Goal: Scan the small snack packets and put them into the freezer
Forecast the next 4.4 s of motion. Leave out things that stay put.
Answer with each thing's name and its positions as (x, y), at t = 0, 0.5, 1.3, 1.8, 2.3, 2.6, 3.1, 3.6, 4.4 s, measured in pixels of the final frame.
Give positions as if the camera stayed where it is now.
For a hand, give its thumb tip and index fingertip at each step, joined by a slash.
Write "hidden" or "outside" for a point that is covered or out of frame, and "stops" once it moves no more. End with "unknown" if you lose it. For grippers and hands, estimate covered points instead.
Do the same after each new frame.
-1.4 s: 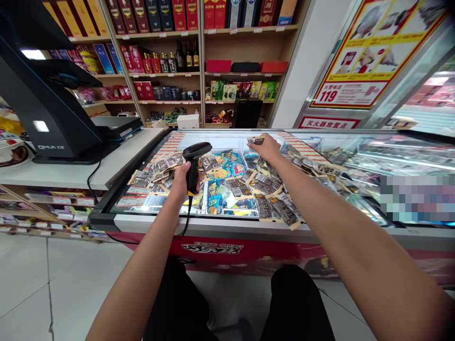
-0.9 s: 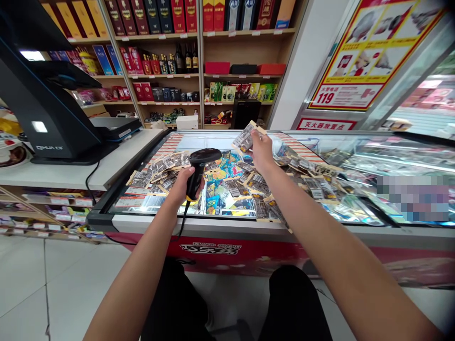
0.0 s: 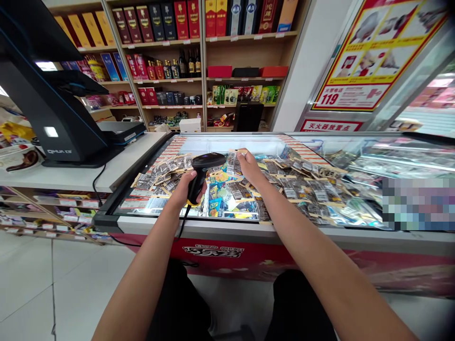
black handheld barcode scanner: (202, 170) (173, 159) (169, 160) (188, 162) (194, 164) (196, 164) (200, 166) (168, 162) (178, 160)
small brown snack packet: hidden hidden hidden (249, 169) (249, 144) (250, 141) (240, 154) (223, 151) hidden
left hand: (196, 170)/(209, 176) (167, 158)/(182, 165) (162, 158)/(177, 164) (184, 161)/(196, 167) (191, 164)/(200, 171) (191, 165)/(202, 171) (195, 168)/(205, 176) (165, 161)/(176, 166) (172, 159)/(186, 162)

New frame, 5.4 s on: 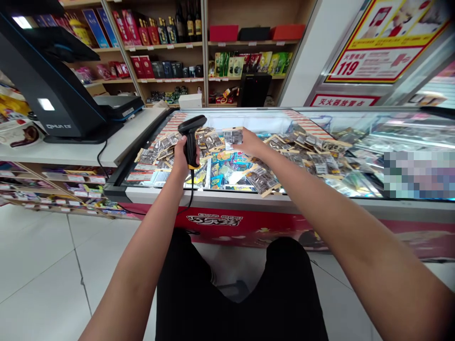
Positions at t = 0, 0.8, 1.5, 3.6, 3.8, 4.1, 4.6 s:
black handheld barcode scanner: (191, 135) (205, 140) (182, 131) (205, 140) (214, 149) (215, 152) (180, 131)
small brown snack packet: (233, 137) (241, 130) (213, 117) hidden hidden hidden hidden
small brown snack packet: hidden hidden hidden (233, 140) (240, 135) (239, 135) (222, 129)
left hand: (183, 129)/(198, 139) (199, 139)/(211, 148) (177, 130)/(190, 138) (198, 136)/(206, 145) (209, 145)/(213, 153) (212, 148)/(215, 159) (171, 127)/(189, 135)
right hand: (229, 147)/(233, 133) (234, 137)/(237, 133) (212, 122)/(216, 119) (227, 128)/(224, 133) (243, 122)/(232, 127) (245, 120)/(230, 128) (219, 134)/(223, 130)

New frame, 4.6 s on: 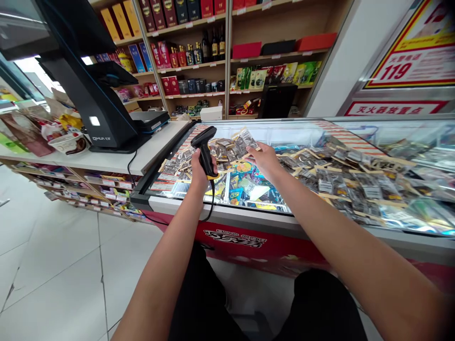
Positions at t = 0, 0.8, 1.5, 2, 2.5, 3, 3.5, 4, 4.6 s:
black handheld barcode scanner: (204, 146) (228, 157) (228, 156) (236, 164) (221, 151) (204, 146) (213, 148) (218, 150) (237, 163)
small brown snack packet: hidden (279, 170) (281, 136) (271, 141) (262, 145) (228, 142) hidden hidden hidden
small brown snack packet: hidden hidden hidden hidden hidden hidden hidden (275, 153) (278, 143)
left hand: (195, 142)/(212, 150) (222, 154)/(231, 165) (223, 156)/(231, 166) (233, 162)/(234, 178) (216, 149)/(226, 160) (198, 143)/(211, 151) (207, 146)/(220, 153) (213, 149)/(224, 156) (232, 161)/(235, 180)
right hand: (242, 148)/(246, 144) (278, 161)/(291, 163) (275, 130)/(278, 132) unknown

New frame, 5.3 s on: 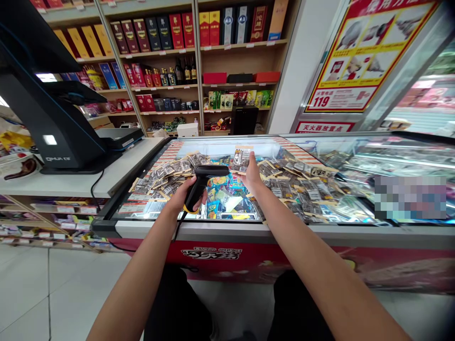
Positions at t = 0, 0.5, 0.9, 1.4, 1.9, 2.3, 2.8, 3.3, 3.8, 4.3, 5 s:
black handheld barcode scanner: (204, 178) (184, 164) (172, 163) (171, 164) (173, 164) (187, 166) (195, 171) (205, 178) (179, 165) (165, 165) (172, 165)
small brown snack packet: (242, 158) (224, 159) (210, 159) hidden hidden hidden hidden hidden hidden hidden hidden
small brown snack packet: hidden hidden hidden hidden hidden (249, 174) (242, 151) (236, 157) (224, 154) (187, 155) hidden
left hand: (197, 176)/(204, 198) (178, 165)/(192, 174) (166, 163)/(179, 169) (165, 163)/(179, 171) (168, 162)/(181, 169) (182, 165)/(194, 171) (190, 170)/(199, 182) (200, 176)/(211, 187) (174, 163)/(187, 171) (161, 164)/(173, 171) (166, 163)/(179, 168)

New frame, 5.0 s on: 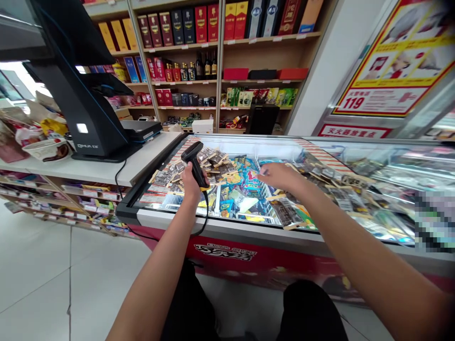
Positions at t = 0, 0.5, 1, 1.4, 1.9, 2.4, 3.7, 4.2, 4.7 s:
black handheld barcode scanner: (194, 160) (212, 165) (218, 169) (225, 174) (210, 164) (191, 161) (202, 163) (220, 170) (222, 173)
small brown snack packet: hidden (274, 195) (273, 167) (257, 158) (249, 155) (213, 153) hidden hidden hidden
small brown snack packet: hidden hidden hidden hidden hidden hidden (282, 181) (286, 162) (273, 164)
left hand: (189, 158)/(200, 164) (206, 160)/(219, 170) (210, 161)/(222, 171) (221, 169)/(228, 180) (206, 159)/(214, 170) (188, 158)/(197, 166) (198, 159)/(207, 167) (215, 168)/(222, 179) (217, 171)/(227, 180)
right hand: (257, 179)/(263, 180) (267, 206)/(281, 199) (274, 158)/(268, 159) (266, 146)/(249, 149) (249, 157)/(251, 155) (217, 144)/(220, 147) (271, 188)/(287, 178) (275, 165)/(287, 151) (267, 165)/(268, 164)

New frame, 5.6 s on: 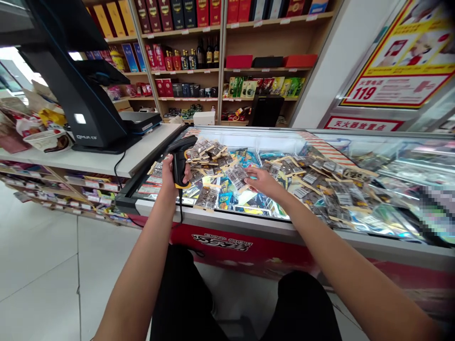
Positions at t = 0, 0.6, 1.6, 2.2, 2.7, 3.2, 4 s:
black handheld barcode scanner: (179, 154) (176, 167) (184, 175) (187, 177) (187, 178) (195, 179) (172, 163)
small brown snack packet: (237, 177) (223, 182) stops
small brown snack packet: hidden hidden (280, 158) (274, 160) (269, 161) (255, 163) (249, 166)
left hand: (172, 148)/(189, 158) (171, 163)/(182, 172) (176, 174)/(193, 177) (179, 173)/(191, 180) (178, 174)/(192, 182) (188, 177)/(200, 187) (166, 160)/(182, 166)
right hand: (241, 180)/(240, 172) (263, 167)/(263, 166) (292, 146)/(270, 153) (287, 148)/(257, 155) (281, 149)/(255, 157) (260, 152)/(237, 161) (250, 157)/(243, 167)

